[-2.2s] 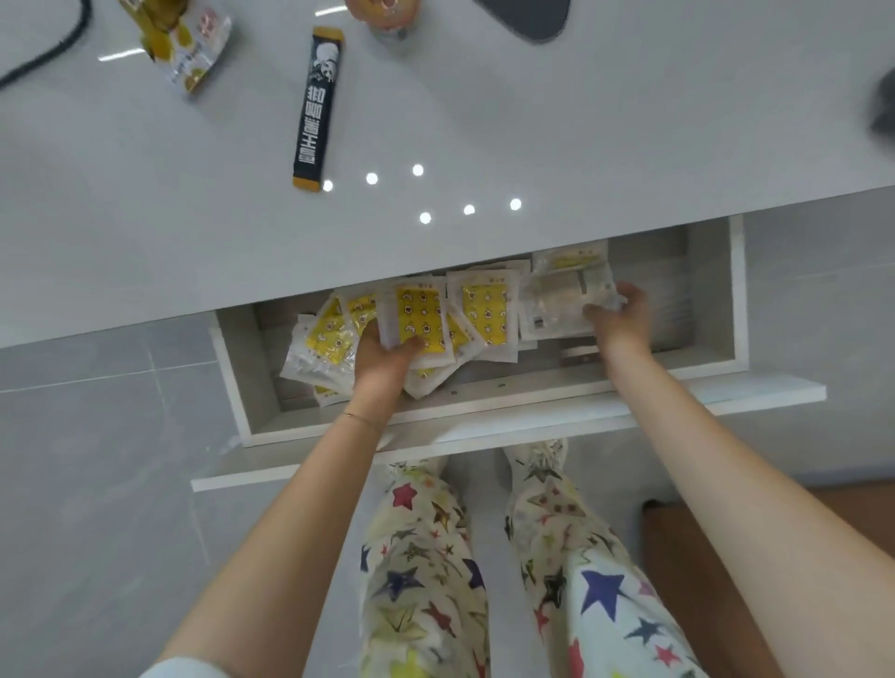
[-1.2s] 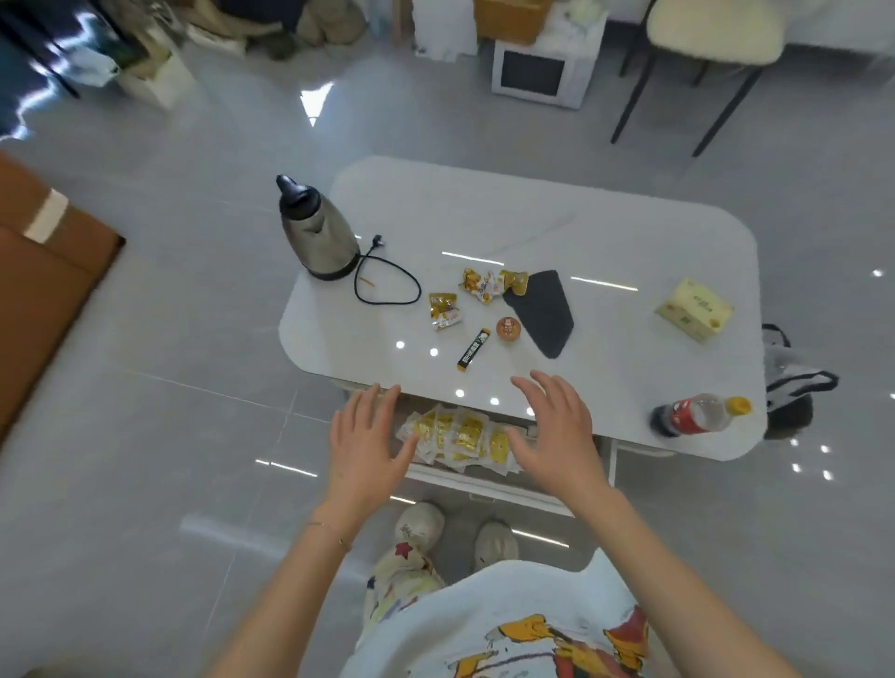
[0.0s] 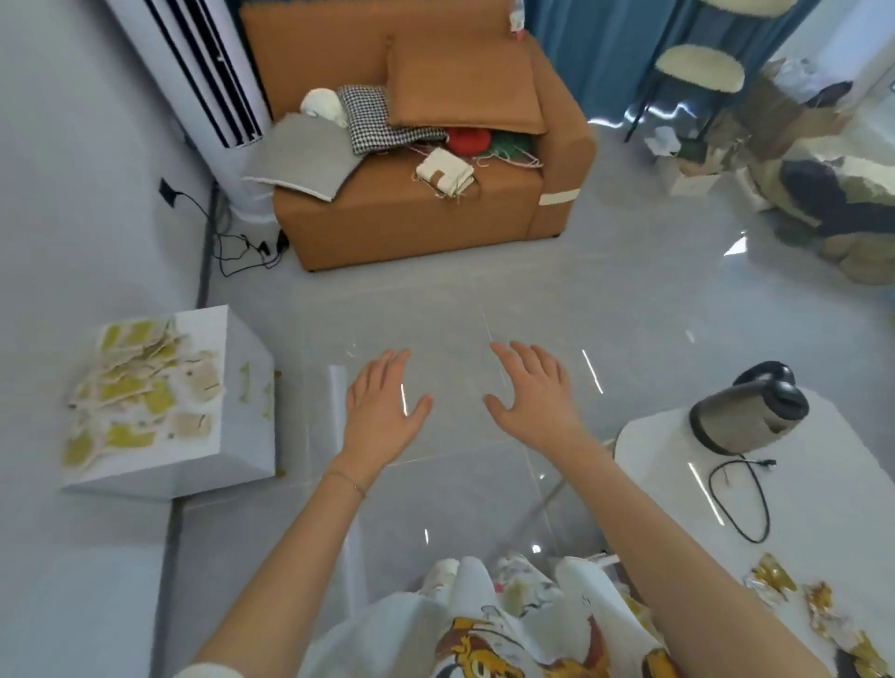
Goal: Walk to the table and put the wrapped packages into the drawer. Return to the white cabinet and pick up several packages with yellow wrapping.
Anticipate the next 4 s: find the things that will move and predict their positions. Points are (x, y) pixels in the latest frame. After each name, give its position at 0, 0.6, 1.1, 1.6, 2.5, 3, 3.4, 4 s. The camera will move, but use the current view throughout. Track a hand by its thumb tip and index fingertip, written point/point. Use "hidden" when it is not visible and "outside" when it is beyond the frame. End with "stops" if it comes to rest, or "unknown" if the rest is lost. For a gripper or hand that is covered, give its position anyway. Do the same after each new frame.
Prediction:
bunch of yellow patterned packets: hidden hidden hidden hidden (127, 328) (139, 331) (155, 329) (125, 334)
left hand: (429, 394)/(404, 352) (281, 308)/(247, 299) (191, 318)/(144, 327) (97, 340)/(50, 350) (118, 366)/(95, 403) (112, 373)/(103, 409) (106, 378)/(98, 402) (102, 409)/(94, 422)
right hand: (486, 395)/(497, 341) (340, 286)/(330, 245) (233, 267)/(202, 234) (122, 271)/(92, 243) (132, 320)/(130, 305) (131, 341)/(142, 325) (157, 335)/(159, 319) (126, 336)/(120, 328)

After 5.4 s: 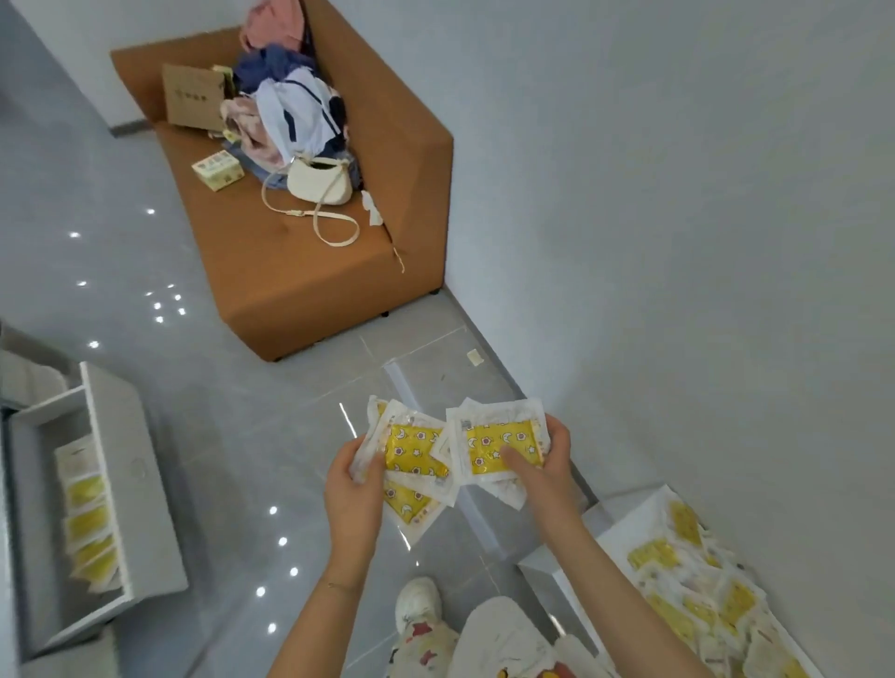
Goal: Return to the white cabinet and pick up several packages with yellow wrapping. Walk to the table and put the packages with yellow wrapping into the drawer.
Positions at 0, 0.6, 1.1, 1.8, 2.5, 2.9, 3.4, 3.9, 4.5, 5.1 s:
fanned bunch of yellow patterned packets: (411, 461) (216, 433) (125, 397) outside (59, 553) (89, 566) (40, 567) (40, 567) hidden hidden
bunch of yellow patterned packets: (499, 446) (299, 375) (202, 328) outside (49, 472) (75, 485) (37, 499) (37, 499) hidden hidden
left hand: (379, 454)/(379, 439) (183, 436)/(177, 425) (90, 409)/(86, 401) outside (46, 574)/(50, 585) (93, 579)/(85, 584) (29, 576)/(22, 598) outside outside outside
right hand: (501, 448)/(533, 415) (300, 378)/(323, 339) (203, 328)/(212, 296) outside (51, 470)/(42, 459) (76, 483)/(64, 475) (40, 483)/(15, 483) outside outside outside

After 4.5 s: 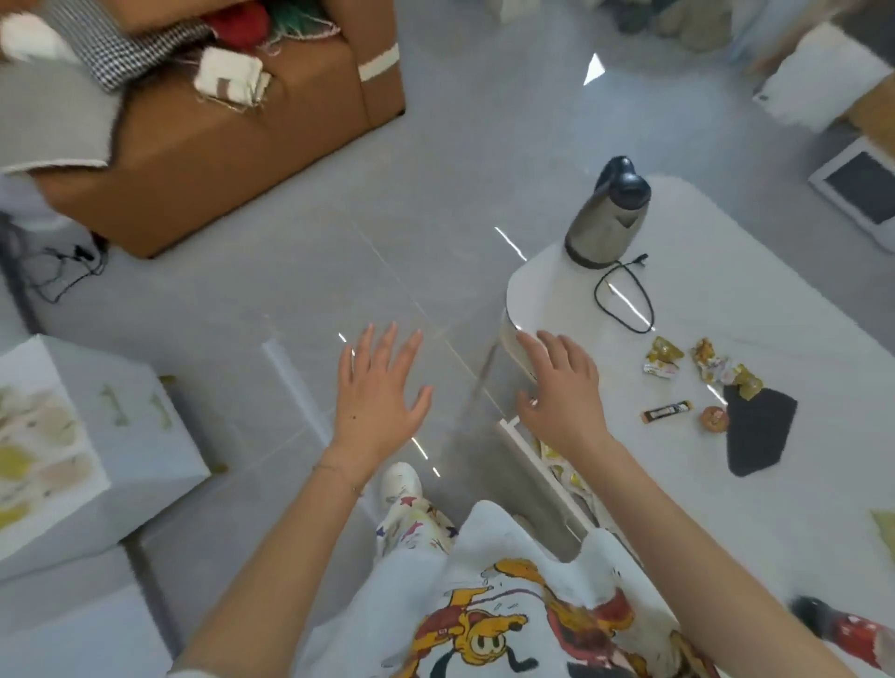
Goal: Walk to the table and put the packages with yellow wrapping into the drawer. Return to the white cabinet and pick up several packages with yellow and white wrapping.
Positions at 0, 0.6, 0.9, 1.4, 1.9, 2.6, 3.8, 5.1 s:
bunch of white and beige packets: hidden (61, 475) (61, 475) (61, 475) (61, 475) (61, 475) (56, 454) outside
left hand: (425, 386)/(411, 336) (129, 370)/(99, 339) (59, 353)/(30, 342) outside outside outside (51, 455)/(54, 490) outside
right hand: (522, 390)/(524, 332) (233, 320)/(219, 269) (145, 292)/(118, 247) outside outside outside outside outside

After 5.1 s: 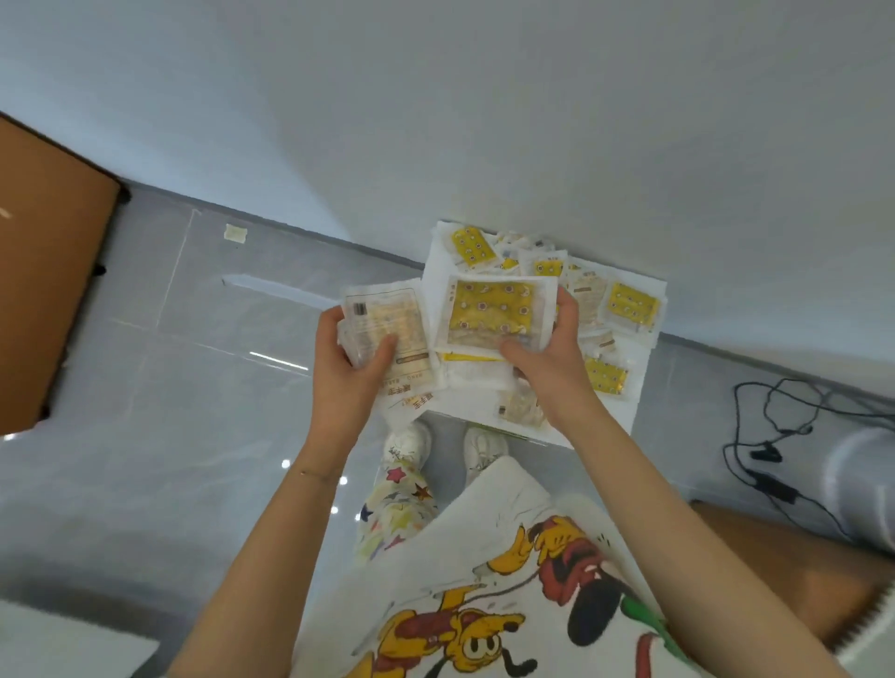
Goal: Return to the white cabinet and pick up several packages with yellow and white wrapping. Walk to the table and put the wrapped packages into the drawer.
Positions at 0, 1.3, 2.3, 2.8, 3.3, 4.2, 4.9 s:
bunch of white and beige packets: (393, 343) outside outside outside outside outside hidden
stack of yellow and white packets: (494, 319) outside outside outside outside outside hidden
left hand: (393, 336)/(367, 313) outside outside outside outside outside outside
right hand: (499, 336)/(548, 283) outside outside outside outside outside outside

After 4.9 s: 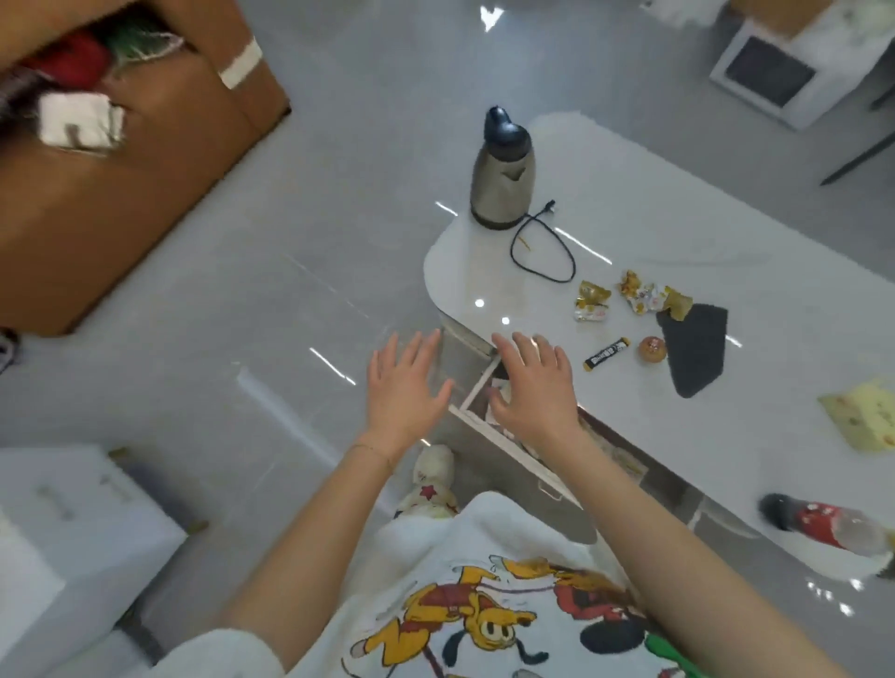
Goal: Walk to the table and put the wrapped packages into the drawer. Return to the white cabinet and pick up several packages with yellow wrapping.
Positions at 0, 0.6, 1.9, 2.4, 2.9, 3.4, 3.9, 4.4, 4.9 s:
left hand: (451, 374)/(433, 324) (62, 440)/(9, 410) outside outside outside outside outside outside outside
right hand: (492, 386)/(499, 334) (139, 397)/(111, 347) outside outside outside outside outside outside outside

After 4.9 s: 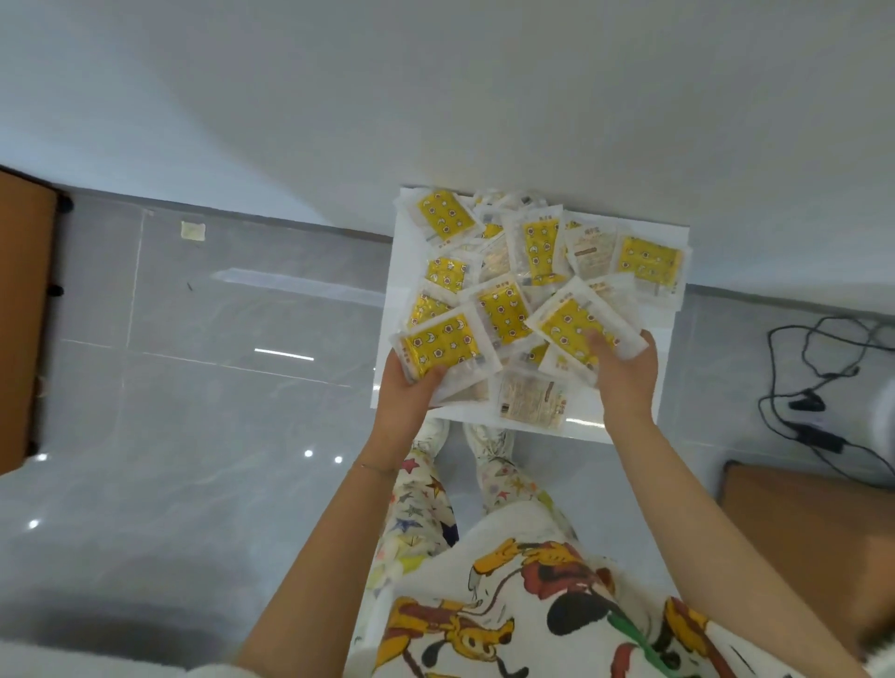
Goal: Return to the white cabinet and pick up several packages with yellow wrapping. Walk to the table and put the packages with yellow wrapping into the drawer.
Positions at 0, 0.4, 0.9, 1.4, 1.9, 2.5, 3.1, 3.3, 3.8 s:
stack of yellow patterned packets: (443, 350) (359, 364) (0, 586) outside outside outside outside outside outside
loose bunch of yellow patterned packets: (580, 328) (504, 331) (195, 442) outside outside outside outside outside outside
left hand: (444, 366)/(434, 340) (363, 387)/(336, 362) (34, 602)/outside outside outside outside outside outside outside
right hand: (587, 329)/(611, 319) (520, 334)/(547, 299) (184, 465)/(200, 374) outside outside outside outside outside outside

